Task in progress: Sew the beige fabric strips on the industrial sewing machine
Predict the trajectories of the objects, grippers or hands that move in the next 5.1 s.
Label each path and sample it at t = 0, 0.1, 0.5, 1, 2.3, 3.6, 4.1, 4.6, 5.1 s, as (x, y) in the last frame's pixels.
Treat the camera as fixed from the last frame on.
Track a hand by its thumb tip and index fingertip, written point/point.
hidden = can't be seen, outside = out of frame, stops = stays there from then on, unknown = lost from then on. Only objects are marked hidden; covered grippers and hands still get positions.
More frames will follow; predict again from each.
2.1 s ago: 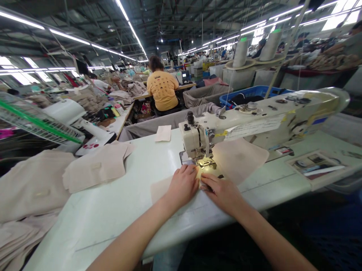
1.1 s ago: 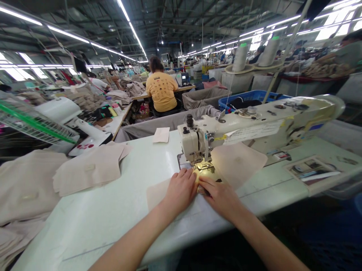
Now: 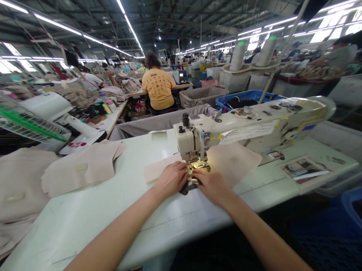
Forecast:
beige fabric piece: (167, 169) (167, 168) (166, 168) (165, 169) (177, 195) (174, 189) (172, 189) (171, 189) (169, 187)
small dark thread snips: (197, 183) (197, 184) (198, 189) (198, 190) (210, 185) (204, 179) (205, 183) (205, 197) (202, 199)
left hand: (190, 174)/(190, 175) (189, 172)/(190, 173) (187, 173)/(191, 169) (188, 174)/(192, 170) (167, 177)/(166, 177) (190, 189)/(192, 171) (193, 193)/(192, 172) (189, 189)/(192, 174) (191, 188)/(197, 177)
right hand: (197, 182)/(190, 178) (196, 184)/(191, 180) (199, 190)/(192, 181) (200, 190)/(192, 181) (209, 184)/(200, 177) (198, 185)/(197, 173) (200, 189)/(196, 172) (209, 196)/(199, 196) (207, 198)/(197, 196)

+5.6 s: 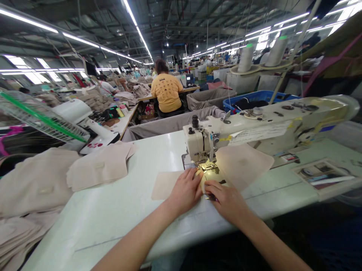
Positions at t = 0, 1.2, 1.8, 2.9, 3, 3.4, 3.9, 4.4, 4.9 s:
beige fabric piece: (178, 185) (178, 176) (176, 165) (201, 195) (200, 191) (199, 183) (198, 183) (194, 183) (186, 182)
small dark thread snips: (210, 196) (208, 191) (207, 187) (210, 192) (208, 187) (211, 179) (217, 185) (217, 184) (226, 183)
left hand: (201, 185)/(205, 175) (202, 189)/(203, 190) (197, 176)/(201, 172) (200, 191)/(203, 189) (199, 186)/(201, 186) (196, 179)/(200, 176) (196, 182)/(200, 176) (196, 188)/(196, 174) (192, 204)/(193, 200)
right hand: (214, 196)/(205, 194) (212, 190)/(202, 185) (211, 187)/(201, 179) (212, 193)/(205, 190) (210, 187)/(204, 185) (210, 179)/(205, 176) (216, 185)/(210, 181) (216, 184)/(209, 181) (218, 181)/(214, 177)

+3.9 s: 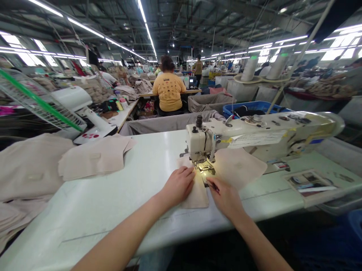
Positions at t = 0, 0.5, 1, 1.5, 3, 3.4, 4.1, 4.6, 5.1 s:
beige fabric piece: (194, 182) (191, 182) (183, 179) (181, 126) hidden hidden hidden hidden hidden
beige fabric piece: (238, 166) (238, 166) (238, 166) (238, 165) (193, 204) (188, 190) (189, 192) (188, 194) (188, 195)
small dark thread snips: (212, 186) (212, 185) (222, 184) (241, 188) (244, 195) (221, 189) (219, 194) stops
left hand: (193, 181)/(197, 176) (192, 187)/(193, 173) (187, 202)/(188, 199) (182, 173)/(185, 166) (167, 219)/(177, 205) (169, 191)/(173, 194) (168, 190)/(169, 198) (162, 197)/(168, 194) (160, 198)/(167, 193)
right hand: (211, 185)/(205, 182) (212, 185)/(205, 182) (215, 181)/(210, 178) (235, 187)/(233, 187) (232, 195)/(223, 186) (209, 190)/(215, 187) (207, 193)/(211, 195) (206, 194)/(207, 195) (205, 193)/(206, 192)

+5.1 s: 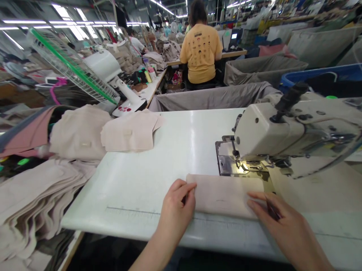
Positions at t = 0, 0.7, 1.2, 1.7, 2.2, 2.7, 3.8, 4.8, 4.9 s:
beige fabric piece: (225, 196) (223, 195) (222, 192) (221, 192) (226, 191) (227, 160) (226, 154) (227, 139) (227, 139)
small dark thread snips: (272, 210) (269, 208) (274, 204) (270, 200) (264, 205) (244, 205) (241, 196) (242, 191) (242, 191)
left hand: (190, 190)/(198, 186) (190, 189)/(198, 185) (193, 185)/(198, 186) (193, 185)/(197, 184) (195, 184)/(199, 181) (230, 159)/(230, 148) (231, 167)/(229, 165) (231, 169)/(239, 165) (230, 170)/(238, 164)
right hand: (251, 201)/(249, 196) (250, 200)/(248, 195) (256, 193)/(252, 195) (255, 191)/(250, 195) (259, 199)/(254, 196) (242, 201)/(239, 193) (242, 194)/(237, 187) (246, 194)/(237, 177) (247, 193)/(238, 178)

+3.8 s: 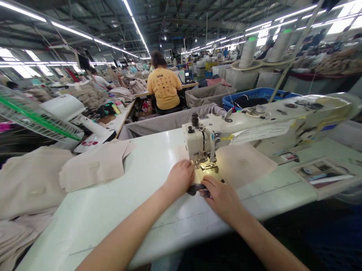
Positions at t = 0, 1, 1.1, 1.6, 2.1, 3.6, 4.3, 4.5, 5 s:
beige fabric piece: (188, 163) (186, 151) (186, 151) (177, 188) (176, 178) (174, 168) (186, 187) (184, 185) (183, 187)
small dark thread snips: (205, 193) (205, 189) (205, 189) (209, 199) (204, 188) (204, 188) (223, 183) (220, 193) (217, 197)
left hand: (194, 173)/(194, 171) (193, 174)/(199, 169) (193, 174)/(197, 168) (204, 202)/(207, 197) (201, 189)/(201, 189) (195, 174)/(198, 171) (173, 175)/(171, 176) (170, 178)/(166, 179) (169, 179)/(165, 180)
right hand: (205, 192)/(201, 187) (208, 190)/(200, 180) (208, 190)/(201, 180) (212, 198)/(203, 189) (207, 188)/(201, 184) (207, 187)/(200, 179) (220, 185)/(212, 179) (218, 193)/(206, 188) (220, 199)/(206, 197)

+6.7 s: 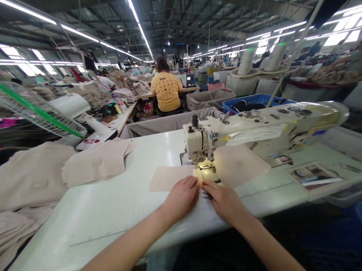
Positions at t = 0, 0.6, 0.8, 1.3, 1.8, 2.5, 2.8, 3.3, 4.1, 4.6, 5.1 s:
beige fabric piece: (175, 178) (173, 164) (173, 164) (173, 164) (174, 163) (168, 174) (198, 211) (202, 205) (200, 201) (195, 180) (194, 177)
small dark thread snips: (207, 195) (201, 180) (202, 183) (203, 186) (202, 185) (202, 184) (205, 194) (206, 192) (211, 203) (204, 183) (213, 186)
left hand: (198, 191)/(201, 187) (195, 175)/(196, 177) (194, 175)/(198, 171) (193, 176)/(198, 169) (193, 175)/(196, 168) (190, 172)/(193, 167) (194, 179)/(198, 177) (196, 179)/(200, 175) (202, 201)/(205, 198) (198, 184)/(198, 185) (195, 184)/(199, 179)
right hand: (215, 195)/(200, 188) (207, 180)/(196, 176) (210, 184)/(197, 178) (211, 188)/(199, 178) (208, 185)/(198, 179) (207, 185)/(197, 179) (202, 193)/(199, 186) (206, 193)/(200, 186) (211, 202)/(203, 193) (205, 184)/(199, 182) (214, 187)/(209, 184)

